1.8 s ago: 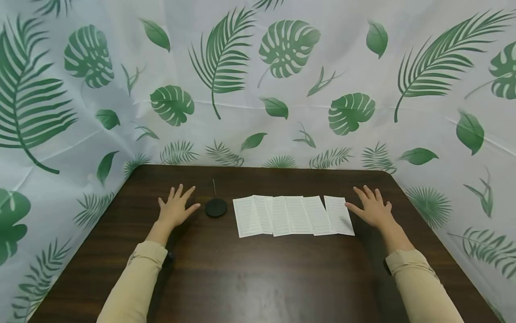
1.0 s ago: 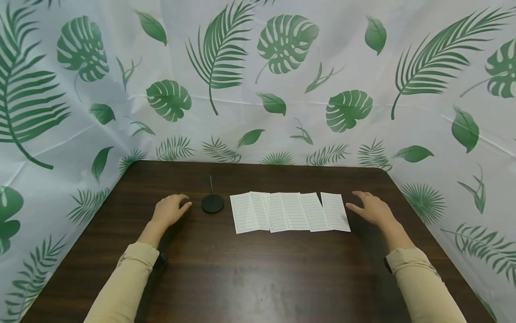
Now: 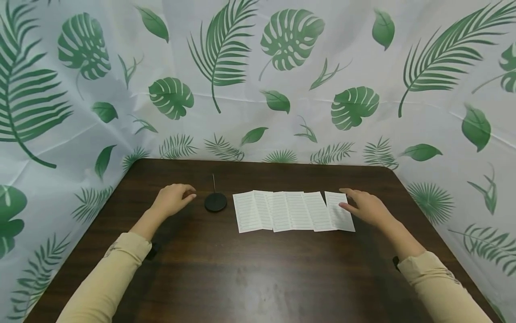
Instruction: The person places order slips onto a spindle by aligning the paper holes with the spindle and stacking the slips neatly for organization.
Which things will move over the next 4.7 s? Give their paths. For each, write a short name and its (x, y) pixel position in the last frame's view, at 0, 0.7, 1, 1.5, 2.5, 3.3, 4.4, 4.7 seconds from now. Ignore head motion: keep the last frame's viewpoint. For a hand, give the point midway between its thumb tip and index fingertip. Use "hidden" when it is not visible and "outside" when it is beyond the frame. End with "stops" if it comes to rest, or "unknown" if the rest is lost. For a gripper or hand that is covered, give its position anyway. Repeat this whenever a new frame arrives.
left hand: (205, 194) (215, 198) (220, 199) (224, 200) stops
right hand: (348, 197) (319, 202) (307, 203) (290, 200) (264, 199) (255, 205) (253, 207) (251, 207)

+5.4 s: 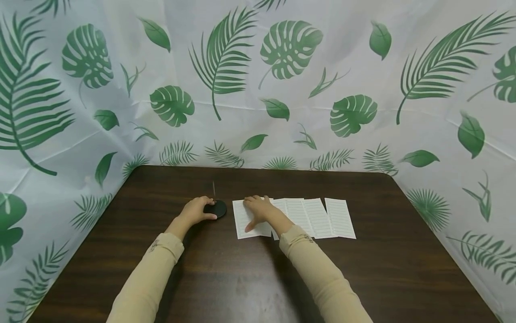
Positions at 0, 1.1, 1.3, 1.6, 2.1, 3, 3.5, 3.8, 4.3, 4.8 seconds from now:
white lined order slip: (247, 218) (247, 211) (244, 208) (243, 206) (243, 202) (251, 203) (251, 201) (250, 203) (249, 204) (245, 212)
right hand: (253, 216) (251, 206) (255, 202) (255, 210) (258, 213) (265, 212) (264, 211) (264, 211) (263, 212) (260, 217)

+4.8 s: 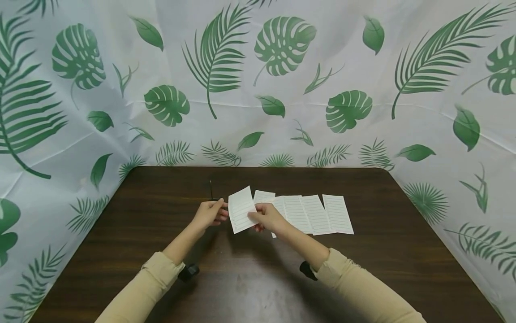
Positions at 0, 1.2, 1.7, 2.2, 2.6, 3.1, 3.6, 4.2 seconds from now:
white lined order slip: (242, 210) (229, 193) (221, 190) (222, 192) (220, 193) (219, 193) (221, 193) (221, 198)
left hand: (234, 202) (226, 179) (218, 174) (218, 176) (217, 178) (217, 178) (219, 177) (219, 182)
right hand: (257, 215) (252, 214) (243, 209) (243, 211) (241, 212) (240, 213) (242, 213) (243, 218)

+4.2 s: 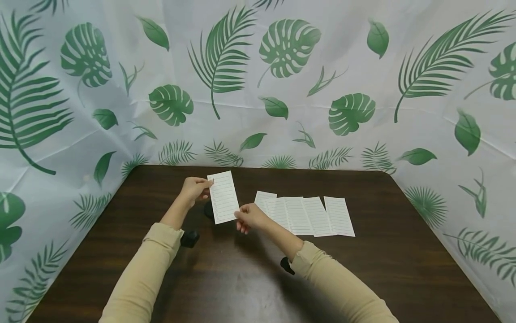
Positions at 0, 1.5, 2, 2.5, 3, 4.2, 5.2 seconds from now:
white lined order slip: (223, 197) (224, 215) stops
left hand: (221, 182) (223, 201) stops
right hand: (245, 218) (245, 233) (246, 236) (247, 235) (252, 238) (270, 204) (269, 206)

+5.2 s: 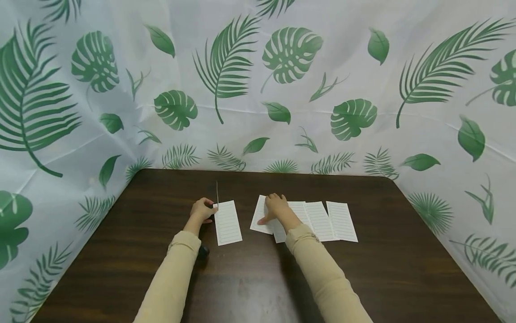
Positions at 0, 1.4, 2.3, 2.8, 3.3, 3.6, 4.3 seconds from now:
white lined order slip: (263, 214) (261, 209) (255, 195) (254, 201) (256, 209) stops
right hand: (271, 210) (264, 202) (259, 189) (260, 185) (262, 191) (261, 202) (267, 207)

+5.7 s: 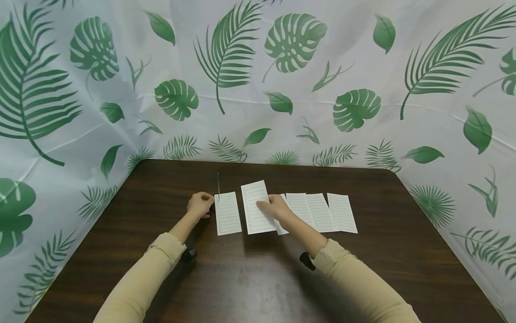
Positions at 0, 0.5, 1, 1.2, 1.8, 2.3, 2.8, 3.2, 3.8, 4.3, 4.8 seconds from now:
white lined order slip: (258, 207) (256, 209) (253, 212) (250, 210) (245, 202) (239, 190) (231, 185) (229, 186) stops
left hand: (222, 198) (238, 199) (250, 201) (247, 198) (241, 189) (237, 176) (229, 170) (227, 171) stops
right hand: (266, 203) (264, 204) (261, 207) (260, 210) (263, 214) (256, 202) (248, 197) (247, 197) stops

